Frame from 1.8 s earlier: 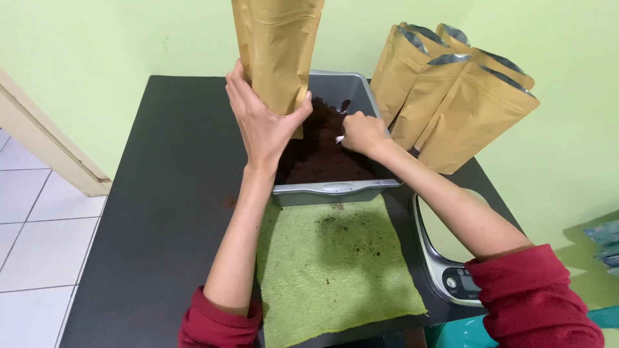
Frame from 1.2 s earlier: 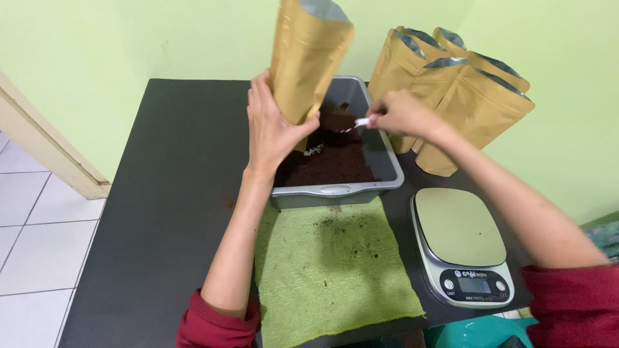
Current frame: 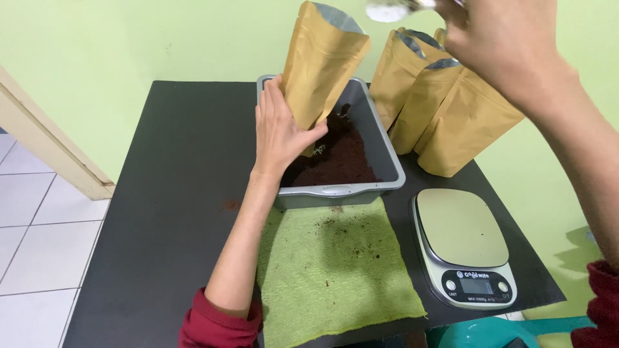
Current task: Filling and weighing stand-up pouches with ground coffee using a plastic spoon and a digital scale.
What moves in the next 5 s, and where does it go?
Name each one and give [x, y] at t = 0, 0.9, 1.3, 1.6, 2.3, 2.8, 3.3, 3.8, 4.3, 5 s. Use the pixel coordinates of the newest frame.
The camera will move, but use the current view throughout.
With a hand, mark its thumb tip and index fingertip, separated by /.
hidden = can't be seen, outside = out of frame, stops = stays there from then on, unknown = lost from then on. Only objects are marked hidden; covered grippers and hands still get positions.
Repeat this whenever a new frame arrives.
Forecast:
kraft paper stand-up pouch: [321, 66] [310, 63] [317, 65] [326, 69] [331, 76] [299, 49] [382, 233] [372, 241] [513, 190] [511, 192]
white plastic spoon: hidden [336, 153] [376, 135] [427, 84] [364, 23] [352, 181] [357, 179] stops
left hand: [324, 122]/[286, 81] [322, 118]/[277, 74] [325, 122]/[283, 76] [327, 123]/[290, 82] [330, 125]/[295, 85] [347, 94]/[267, 50] [408, 276]/[343, 227] [344, 260]/[344, 251] [468, 207]/[473, 198] [413, 267]/[419, 263]

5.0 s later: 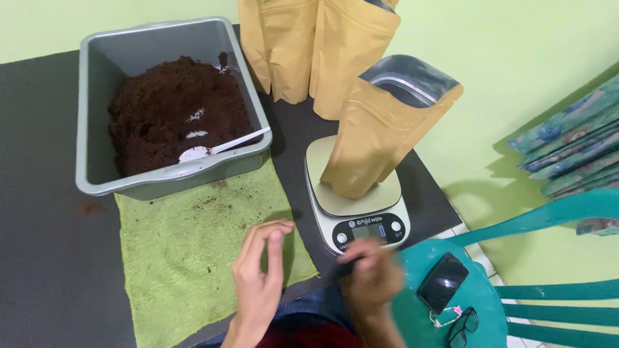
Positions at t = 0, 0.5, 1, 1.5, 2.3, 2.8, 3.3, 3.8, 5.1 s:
kraft paper stand-up pouch: [382, 130] [382, 130] [382, 130] [382, 130] [382, 130] [381, 111] [92, 5] [149, 34] [173, 49]
white plastic spoon: [221, 148] [221, 148] [221, 148] [221, 148] [221, 148] [221, 148] [221, 148] [206, 128] hidden
left hand: [280, 234]/[291, 226] [277, 236]/[290, 237] [279, 235]/[292, 239] [280, 236]/[293, 240] [262, 240]/[267, 229] [319, 228]/[273, 143] [172, 106]/[14, 27] [149, 109]/[63, 48] [173, 119]/[105, 61]
right hand: [372, 253]/[353, 248] [295, 279]/[299, 275] [296, 279]/[300, 274] [293, 288]/[294, 278] [398, 204]/[429, 187] [404, 142]/[397, 151] [152, 89]/[171, 82] [224, 121]/[230, 121] [175, 16]/[188, 15]

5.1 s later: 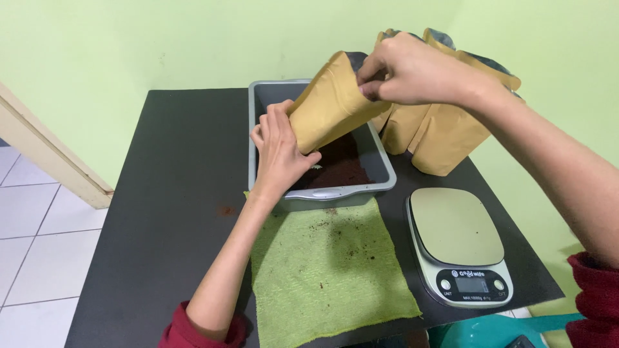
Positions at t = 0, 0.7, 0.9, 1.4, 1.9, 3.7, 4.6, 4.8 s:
kraft paper stand-up pouch: [334, 104] [330, 105] [328, 101] [281, 77] [282, 82] [355, 229] [515, 194] [515, 194]
white plastic spoon: hidden [393, 88] [398, 78] [407, 82] [362, 151] [351, 174] stops
left hand: [317, 155]/[293, 108] [313, 155]/[290, 109] [312, 156]/[288, 110] [298, 134]/[247, 104] [292, 138]/[244, 98] [306, 266]/[305, 257] [373, 283]/[381, 278] [373, 281]/[382, 280]
right hand: [375, 88]/[391, 90] [409, 78]/[410, 93] [420, 69]/[422, 85] [434, 77]/[432, 84] [381, 154]/[382, 150] [413, 280]/[406, 272] [528, 247]/[557, 232] [515, 310]/[505, 292]

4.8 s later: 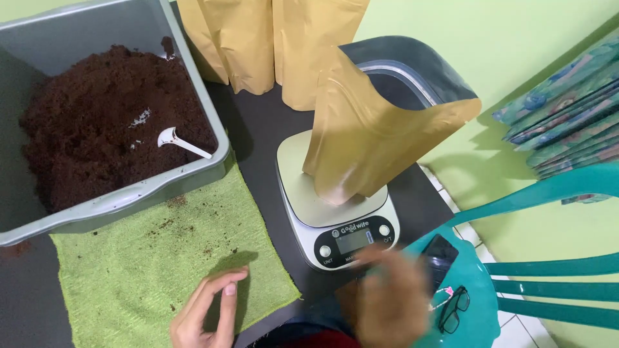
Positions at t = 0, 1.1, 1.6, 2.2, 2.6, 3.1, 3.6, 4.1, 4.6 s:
kraft paper stand-up pouch: [380, 126] [380, 126] [380, 126] [277, 203] [208, 276] [224, 279] [197, 305] [169, 331] [176, 332]
left hand: [232, 284]/[247, 275] [220, 281]/[235, 273] [183, 298]/[193, 282] outside/[99, 276] [200, 329]/[192, 305] [193, 314]/[200, 304] [190, 318]/[174, 335] [153, 339]/[136, 332] outside/[141, 327]
right hand: [386, 277]/[378, 255] [243, 324]/[239, 306] [397, 184]/[421, 155] [301, 236]/[295, 239] [222, 322]/[229, 256] [238, 286]/[238, 247] [192, 312]/[208, 307] [184, 313]/[207, 274] [192, 318]/[198, 297]

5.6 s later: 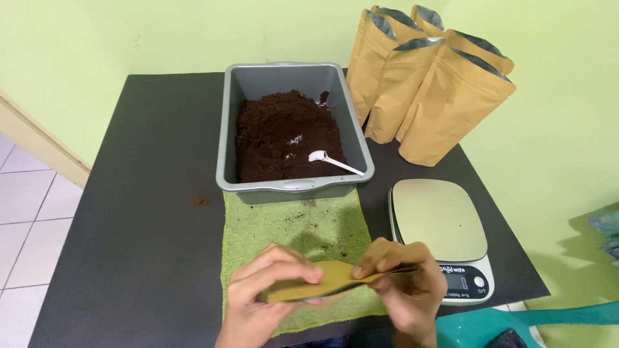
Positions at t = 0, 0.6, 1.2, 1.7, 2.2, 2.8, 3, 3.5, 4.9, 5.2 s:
kraft paper stand-up pouch: [334, 281] [340, 276] [339, 278] [139, 269] [130, 84] [135, 91] stops
white plastic spoon: [335, 161] [335, 161] [335, 161] [335, 161] [335, 161] [335, 161] [335, 161] [335, 161] [317, 100] [298, 104]
kraft paper stand-up pouch: [455, 108] [455, 108] [455, 108] [455, 108] [455, 108] [455, 108] [455, 108] [461, 114] [311, 282] [309, 275]
left hand: [325, 299]/[321, 267] [337, 288]/[333, 256] [312, 288]/[318, 259] [59, 259]/[67, 256] [83, 49]/[91, 94] [73, 109]/[29, 84] [173, 219]/[158, 192] [307, 271]/[291, 226] [309, 283]/[269, 241] [300, 275]/[276, 244]
right hand: [368, 276]/[382, 270] [381, 273]/[376, 257] [397, 266]/[368, 263] [410, 261]/[392, 226] [395, 261]/[378, 252] [429, 246]/[431, 224] [460, 132]/[472, 104] [497, 114]/[512, 98] [328, 106]/[331, 95] [310, 105]/[302, 105]

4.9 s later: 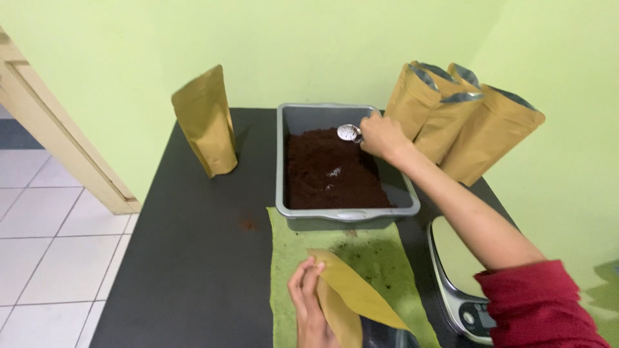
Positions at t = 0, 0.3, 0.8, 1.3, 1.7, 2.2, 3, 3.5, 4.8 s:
white plastic spoon: [356, 135] [336, 138] [341, 170] [327, 138] [328, 163] [340, 174] [340, 160] [328, 153] [355, 160]
kraft paper stand-up pouch: [360, 307] [357, 300] [355, 307] [358, 303] [359, 308] [355, 308] [357, 308] [353, 305] [306, 219]
left hand: [358, 309]/[322, 264] [350, 300]/[326, 267] [348, 304]/[320, 261] [364, 314]/[322, 265] [351, 307]/[320, 264] [343, 300]/[318, 259] [341, 301]/[319, 260] [339, 298]/[315, 259] [312, 259]/[262, 226]
right hand: [367, 142]/[369, 132] [348, 139]/[340, 139] [367, 166]/[340, 162] [344, 142]/[340, 137] [342, 154]/[334, 160] [357, 163]/[352, 169] [367, 152]/[354, 156] [351, 150]/[342, 151] [373, 155]/[371, 164]

